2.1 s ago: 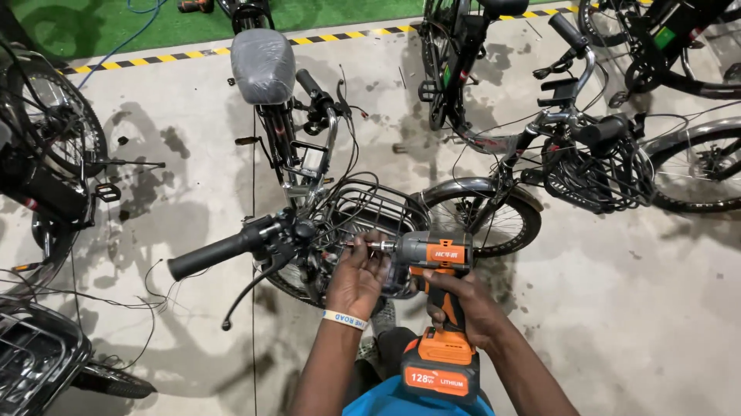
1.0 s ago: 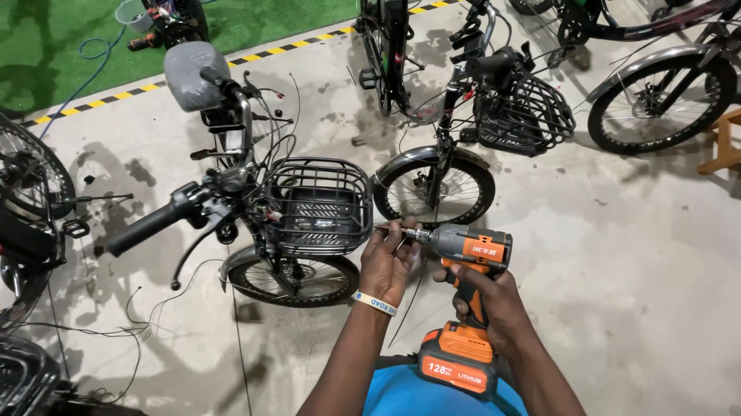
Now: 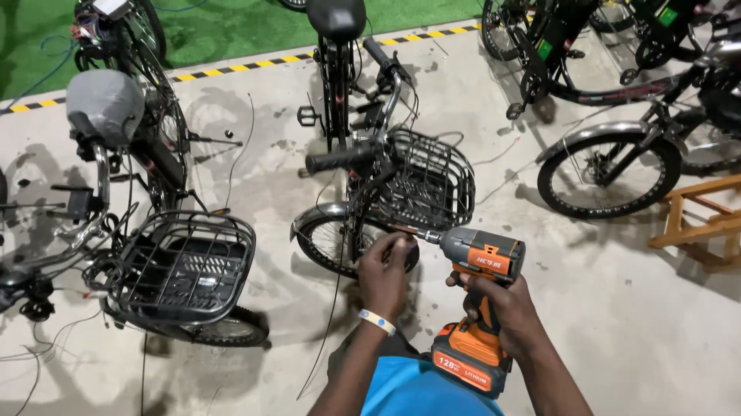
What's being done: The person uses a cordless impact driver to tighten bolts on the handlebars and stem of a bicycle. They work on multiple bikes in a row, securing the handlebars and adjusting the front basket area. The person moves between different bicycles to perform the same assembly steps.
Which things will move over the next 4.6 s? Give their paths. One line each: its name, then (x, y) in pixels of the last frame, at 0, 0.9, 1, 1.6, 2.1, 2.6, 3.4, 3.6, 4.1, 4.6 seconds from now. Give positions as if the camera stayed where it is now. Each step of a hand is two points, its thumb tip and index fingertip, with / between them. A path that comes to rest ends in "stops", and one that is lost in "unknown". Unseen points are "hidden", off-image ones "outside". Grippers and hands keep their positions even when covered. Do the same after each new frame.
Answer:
orange and black cordless impact driver: (483, 289) (482, 114) (481, 108) (407, 84) (319, 95) (310, 105) (363, 100) (388, 96) (437, 66) (468, 72)
bicycle with bare black saddle and basket: (370, 133) (377, 136) (375, 137) (344, 143) (298, 141) (286, 136) (326, 125) (337, 129) (368, 116) (415, 125)
left hand: (400, 238)/(407, 236) (386, 160)/(398, 160) (378, 161)/(393, 161) (271, 145)/(292, 152) (213, 144)/(236, 156) (201, 141)/(224, 146) (265, 110)/(280, 111) (280, 116)/(288, 118) (323, 116)/(331, 115) (370, 115)/(382, 115)
right hand: (464, 278)/(457, 266) (459, 108)/(463, 108) (456, 101)/(460, 102) (386, 80)/(396, 71) (303, 90)/(316, 89) (287, 100)/(318, 80) (340, 97)/(360, 87) (366, 90)/(380, 85) (417, 66)/(422, 68) (446, 62)/(447, 60)

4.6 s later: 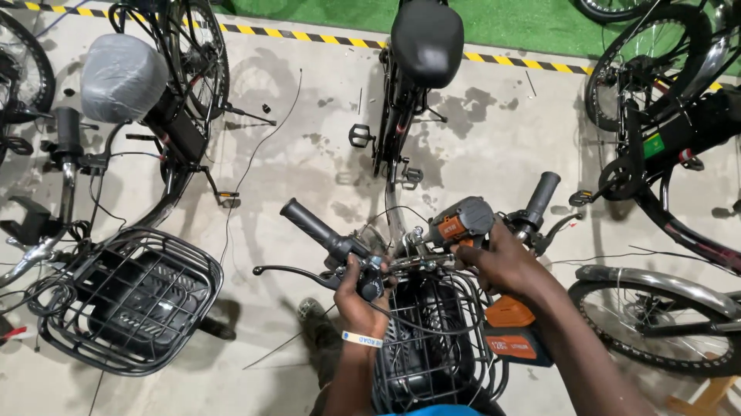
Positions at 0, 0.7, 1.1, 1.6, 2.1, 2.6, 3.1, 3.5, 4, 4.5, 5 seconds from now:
orange and black cordless impact driver: (484, 260) (422, 239) (415, 220) (381, 197) (379, 202) (383, 200) (377, 198) (368, 199) (389, 198) (390, 186) (395, 178)
bicycle with bare black saddle and basket: (411, 254) (377, 234) (359, 232) (340, 231) (333, 233) (338, 235) (335, 230) (339, 228) (348, 223) (353, 220) (351, 213)
left hand: (348, 250)/(368, 245) (301, 205)/(331, 209) (279, 210)/(312, 214) (252, 210)/(288, 213) (249, 209)/(283, 212) (259, 217)/(287, 219) (261, 275)/(272, 264) (326, 221)/(331, 231) (334, 206)/(342, 221) (342, 209)/(338, 222) (341, 206)/(342, 218)
right hand: (461, 236)/(468, 222) (404, 232)/(427, 222) (391, 211)/(417, 202) (352, 192)/(391, 166) (346, 187)/(393, 173) (352, 186)/(398, 171) (344, 185)/(376, 175) (338, 188)/(353, 194) (355, 183)/(396, 166) (353, 175)/(372, 180) (359, 164)/(370, 173)

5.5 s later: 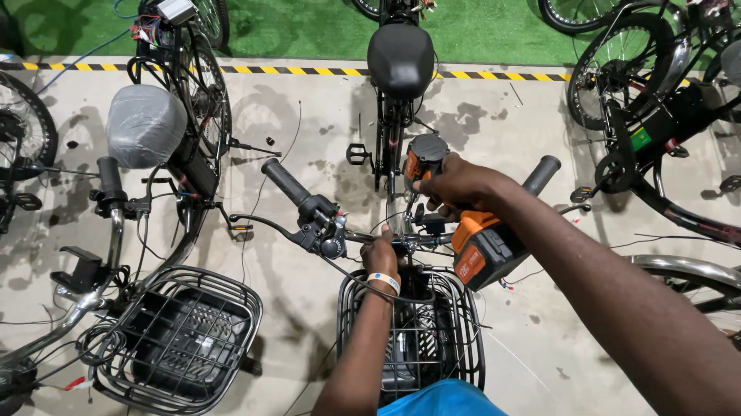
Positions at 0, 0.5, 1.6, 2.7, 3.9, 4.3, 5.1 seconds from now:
bicycle with bare black saddle and basket: (408, 236) (405, 234) (403, 234) (399, 236) (406, 243) (411, 243) (421, 245)
left hand: (385, 231)/(387, 242) (386, 224)/(375, 237) (387, 226)/(383, 237) (385, 227)/(382, 237) (347, 211)/(362, 235) (351, 214)/(364, 239) (364, 213)/(374, 238)
right hand: (417, 186)/(427, 193) (413, 183)/(423, 190) (410, 183)/(420, 189) (414, 184)/(432, 174) (416, 189)/(447, 158) (418, 189)/(450, 157) (429, 193)/(460, 160)

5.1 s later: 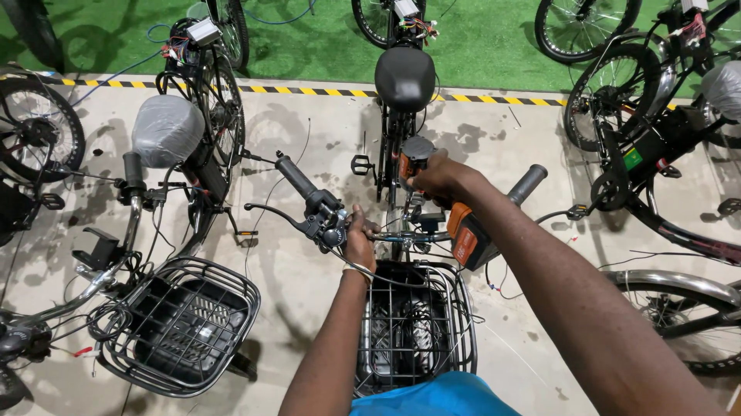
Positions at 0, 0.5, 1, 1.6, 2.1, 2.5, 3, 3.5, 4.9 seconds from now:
orange and black cordless impact driver: (442, 191) (445, 193) (441, 196) (443, 191) (498, 157) (468, 283) (440, 340) (463, 372) outside
bicycle with bare black saddle and basket: (405, 233) (407, 233) (407, 232) (407, 236) (403, 237) (401, 235) (404, 229) (417, 206) (417, 206)
left hand: (356, 205)/(363, 228) (356, 206)/(363, 229) (355, 206)/(362, 229) (357, 209)/(363, 231) (371, 221)/(382, 232) (383, 227)/(381, 232) (380, 225)/(382, 227) (375, 270)/(381, 267) (610, 380)/(631, 388)
right hand: (413, 185)/(443, 159) (417, 183)/(450, 163) (411, 189)/(445, 166) (413, 189)/(420, 184) (461, 142)/(472, 136) (448, 252)/(460, 251) (422, 303)/(433, 301) (453, 338)/(459, 333) outside

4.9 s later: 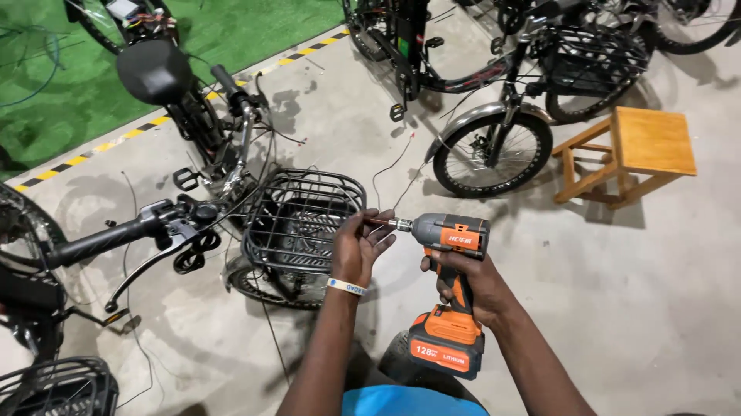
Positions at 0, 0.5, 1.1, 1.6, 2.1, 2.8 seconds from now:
orange and black cordless impact driver: (454, 277) (563, 232) (652, 104) (707, 42) outside outside
left hand: (361, 216)/(376, 212) (465, 173)/(474, 177) (551, 76)/(559, 76) (611, 14)/(615, 17) (642, 5)/(626, 12) (599, 14)/(603, 26)
right hand: (429, 252)/(431, 251) (550, 204)/(544, 206) (640, 82)/(634, 86) (692, 30)/(678, 30) outside outside

